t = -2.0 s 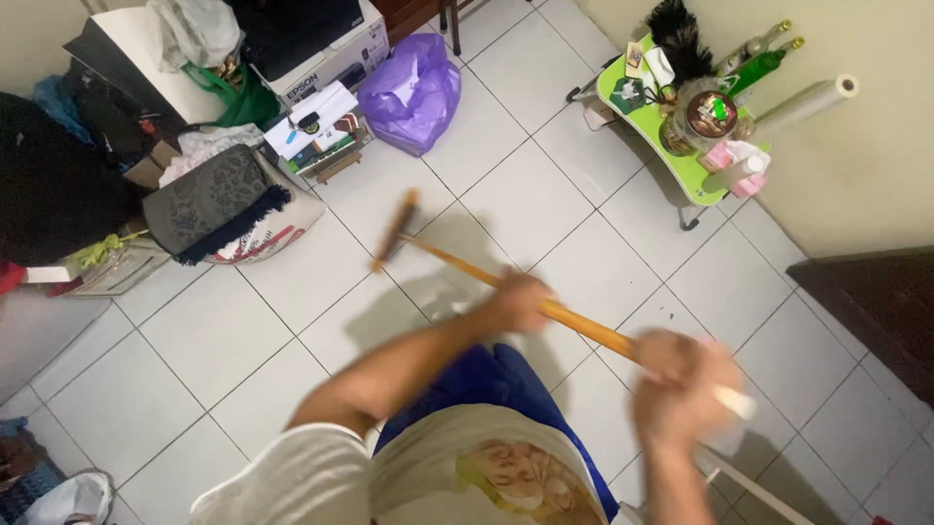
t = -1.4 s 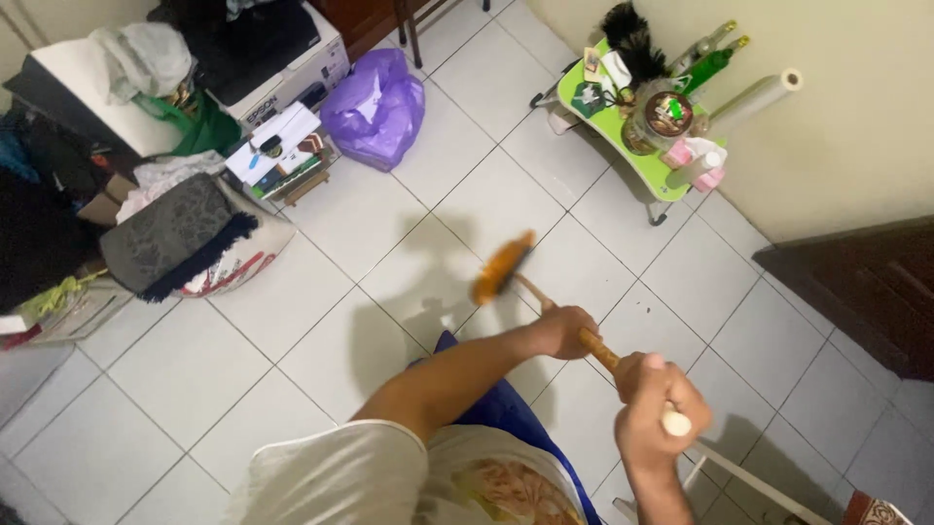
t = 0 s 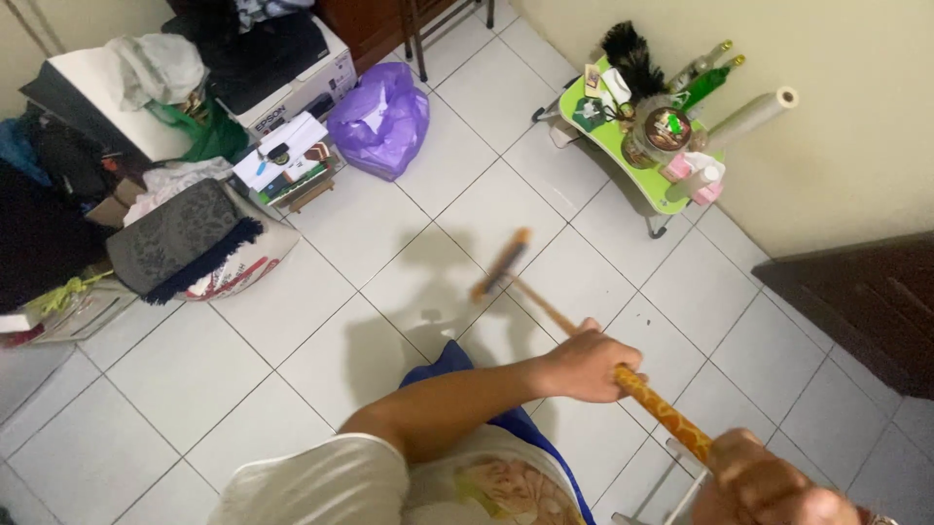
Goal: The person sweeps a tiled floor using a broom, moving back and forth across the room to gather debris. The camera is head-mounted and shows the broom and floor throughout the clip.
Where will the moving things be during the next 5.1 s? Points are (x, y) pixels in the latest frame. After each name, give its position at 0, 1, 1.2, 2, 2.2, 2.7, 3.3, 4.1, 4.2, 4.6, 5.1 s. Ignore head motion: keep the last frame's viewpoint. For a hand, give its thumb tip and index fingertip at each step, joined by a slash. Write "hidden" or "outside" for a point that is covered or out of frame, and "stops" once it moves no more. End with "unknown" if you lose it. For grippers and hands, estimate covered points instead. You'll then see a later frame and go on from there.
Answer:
orange broom with long wooden handle: (628, 379) (652, 372) (598, 366) (445, 319) (462, 324) (450, 349) (533, 354) (523, 297) (552, 304) (532, 247) (589, 300)
left hand: (640, 385)/(615, 383) (650, 378)/(641, 371) (606, 365)/(586, 370) (482, 299)/(468, 317) (491, 303)/(477, 329) (455, 357)/(466, 341) (553, 348)/(544, 350) (532, 300)/(533, 296) (559, 312)/(561, 308) (546, 243)/(539, 235) (604, 305)/(587, 313)
right hand: (768, 506)/outside (734, 410)/(718, 459) (787, 437)/(749, 495) (419, 365)/(422, 393) (491, 355)/(483, 381) (497, 362)/(492, 402) (573, 389)/(565, 420) (590, 308)/(560, 344) (609, 312)/(584, 358) (572, 268)/(551, 288) (610, 296)/(614, 338)

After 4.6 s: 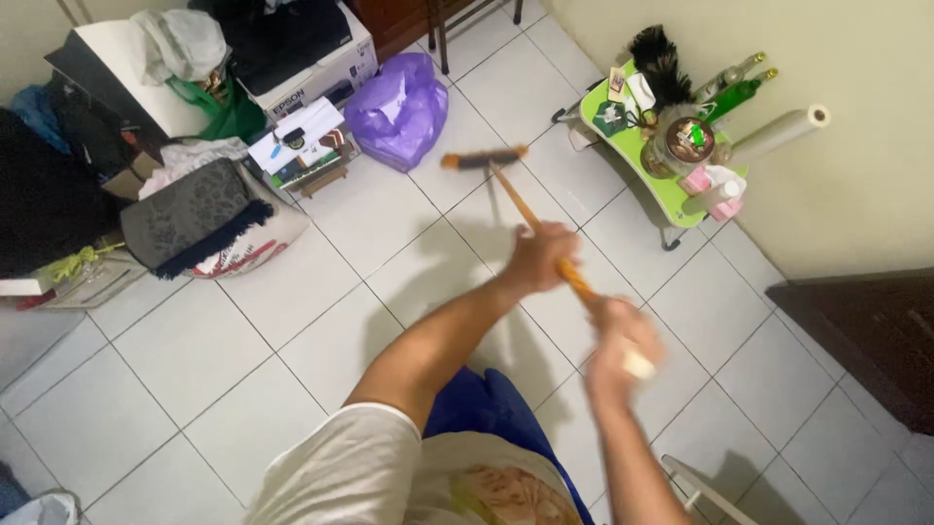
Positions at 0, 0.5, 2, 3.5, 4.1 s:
orange broom with long wooden handle: (568, 271) (622, 330) (488, 378) (443, 408) (408, 388)
left hand: (579, 265)/(572, 256) (633, 333)/(613, 339) (497, 381)/(498, 373) (467, 398)/(463, 400) (426, 383)/(434, 379)
right hand: (616, 302)/(590, 319) (652, 334)/(654, 378) (599, 427)/(604, 471) (478, 454)/(501, 503) (486, 419)/(487, 462)

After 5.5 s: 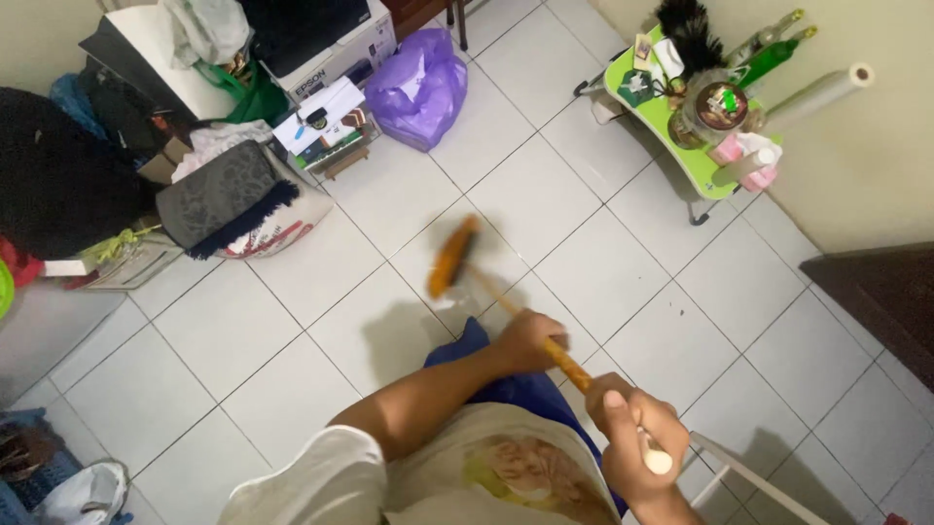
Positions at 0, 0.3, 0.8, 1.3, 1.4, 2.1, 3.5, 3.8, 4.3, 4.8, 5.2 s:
orange broom with long wooden handle: (555, 351) (605, 348) (555, 331) (523, 319) (524, 323) (523, 381) (533, 397) (528, 402) (578, 408) (594, 420) (693, 446)
left hand: (561, 355)/(551, 353) (622, 345)/(600, 357) (569, 317)/(545, 328) (538, 307)/(521, 316) (538, 307)/(523, 317) (534, 388)/(523, 381) (554, 384)/(528, 396) (548, 383)/(517, 397) (572, 386)/(566, 394) (584, 406)/(583, 403) (689, 424)/(686, 431)
right hand: (610, 400)/(622, 445) (639, 406)/(650, 454) (599, 387)/(607, 427) (542, 378)/(561, 411) (543, 378)/(560, 409) (586, 424)/(594, 460) (564, 450)/(570, 497) (560, 452)/(559, 491) (691, 496)/outside (683, 481)/(703, 522) outside

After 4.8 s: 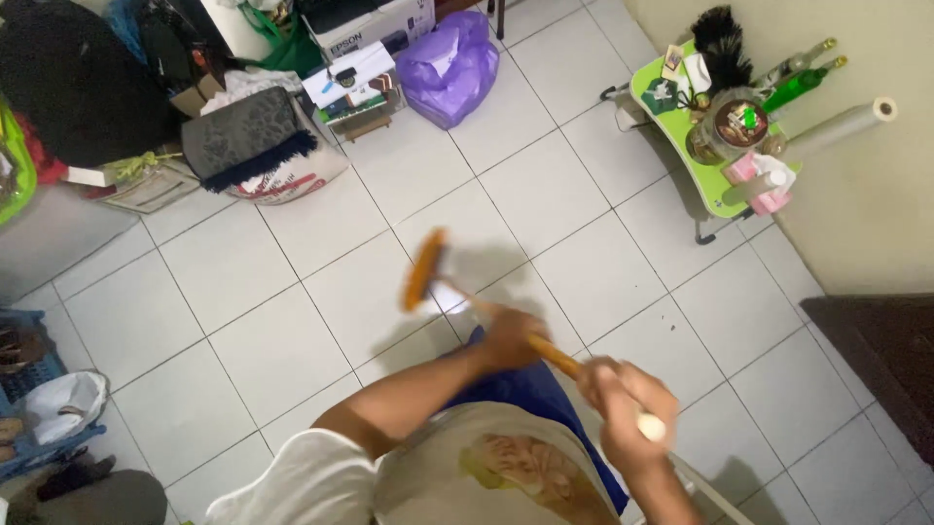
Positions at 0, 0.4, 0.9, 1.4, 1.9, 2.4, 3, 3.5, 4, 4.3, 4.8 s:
orange broom with long wooden handle: (541, 346) (622, 359) (484, 285) (602, 324) (500, 340) (545, 352) (464, 368) (582, 390) (441, 397) (524, 397) (502, 426)
left hand: (544, 349)/(542, 347) (634, 363)/(630, 369) (489, 293)/(484, 285) (623, 316)/(604, 331) (506, 338)/(502, 337) (564, 332)/(546, 350) (484, 370)/(474, 360) (612, 365)/(589, 385) (452, 386)/(448, 381) (545, 381)/(536, 380) (533, 391)/(519, 409)
right hand: (600, 379)/(611, 417) (695, 439)/(710, 477) (522, 300)/(533, 331) (706, 389)/(714, 429) (555, 370)/(539, 382) (577, 400)/(599, 442) (518, 399)/(534, 432) (586, 462)/(614, 514) (497, 411)/(518, 442) (556, 460)/(583, 497) outside

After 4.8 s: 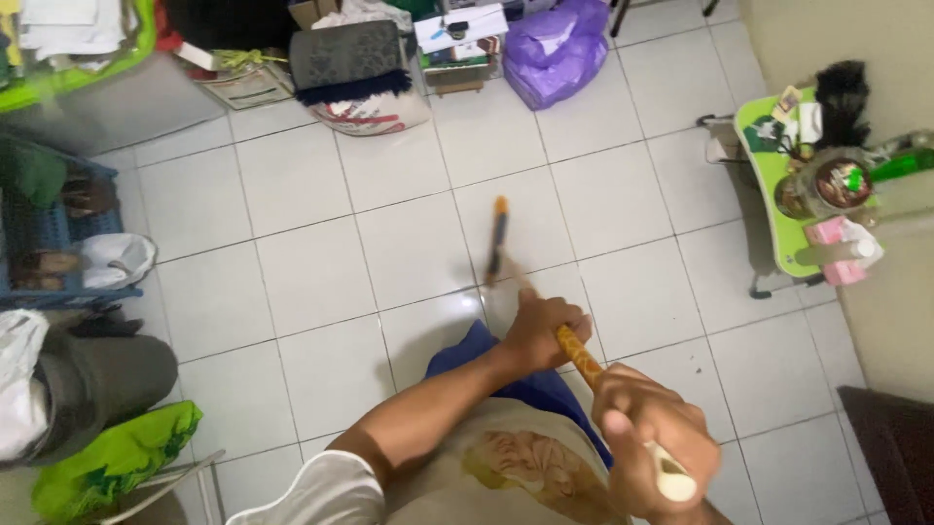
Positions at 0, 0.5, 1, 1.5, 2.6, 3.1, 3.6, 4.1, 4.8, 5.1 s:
orange broom with long wooden handle: (566, 337) (427, 334) (526, 311) (446, 321) (299, 343) (317, 349) (231, 446) (278, 382) (251, 372) (323, 314)
left hand: (589, 331)/(568, 344) (444, 336)/(438, 329) (557, 296)/(538, 320) (466, 314)/(460, 323) (345, 337)/(331, 335) (376, 319)/(376, 336) (277, 422)/(275, 428) (337, 341)/(331, 352) (295, 361)/(288, 349) (387, 291)/(381, 302)
right hand: (607, 414)/(640, 463) (451, 341)/(460, 368) (521, 359)/(543, 393) (528, 335)/(547, 363) (316, 341)/(330, 365) (273, 407)/(293, 430) (223, 430)/(244, 451) (222, 450)/(274, 463) (225, 385)/(239, 383) (254, 339)/(290, 383)

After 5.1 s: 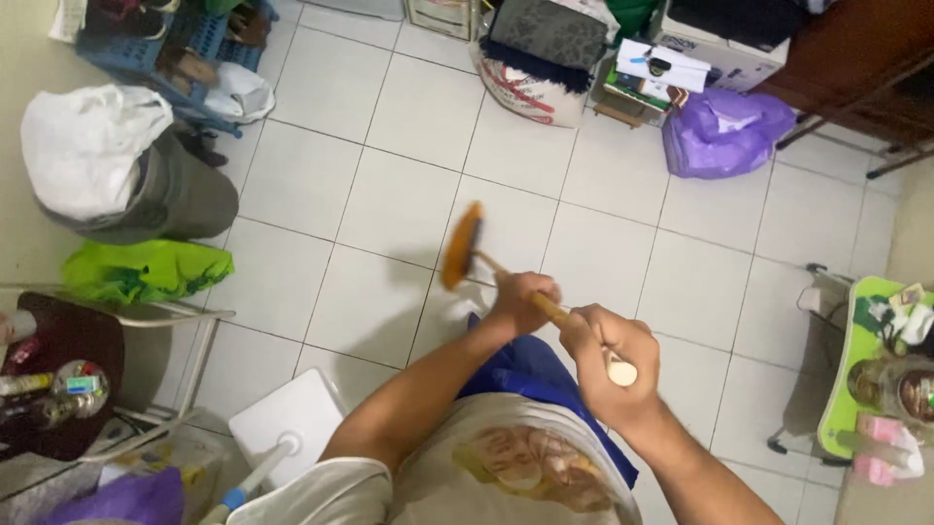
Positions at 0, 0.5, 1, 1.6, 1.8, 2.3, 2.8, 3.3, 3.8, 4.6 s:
orange broom with long wooden handle: (541, 302) (509, 344) (585, 352) (590, 365) (559, 368) (639, 424) (638, 487) (557, 454) (631, 493) (524, 462)
left hand: (560, 300)/(549, 307) (518, 351)/(502, 352) (594, 356)/(575, 359) (591, 343)/(573, 360) (555, 362)/(545, 363) (636, 413)/(614, 414) (613, 477)/(622, 476) (550, 450)/(546, 439) (642, 471)/(607, 470) (520, 445)/(512, 443)
right hand: (566, 316)/(591, 376) (593, 397)/(611, 415) (634, 401)/(667, 448) (663, 430)/(663, 466) (659, 434)/(667, 479) (695, 496)/outside outside outside outside outside

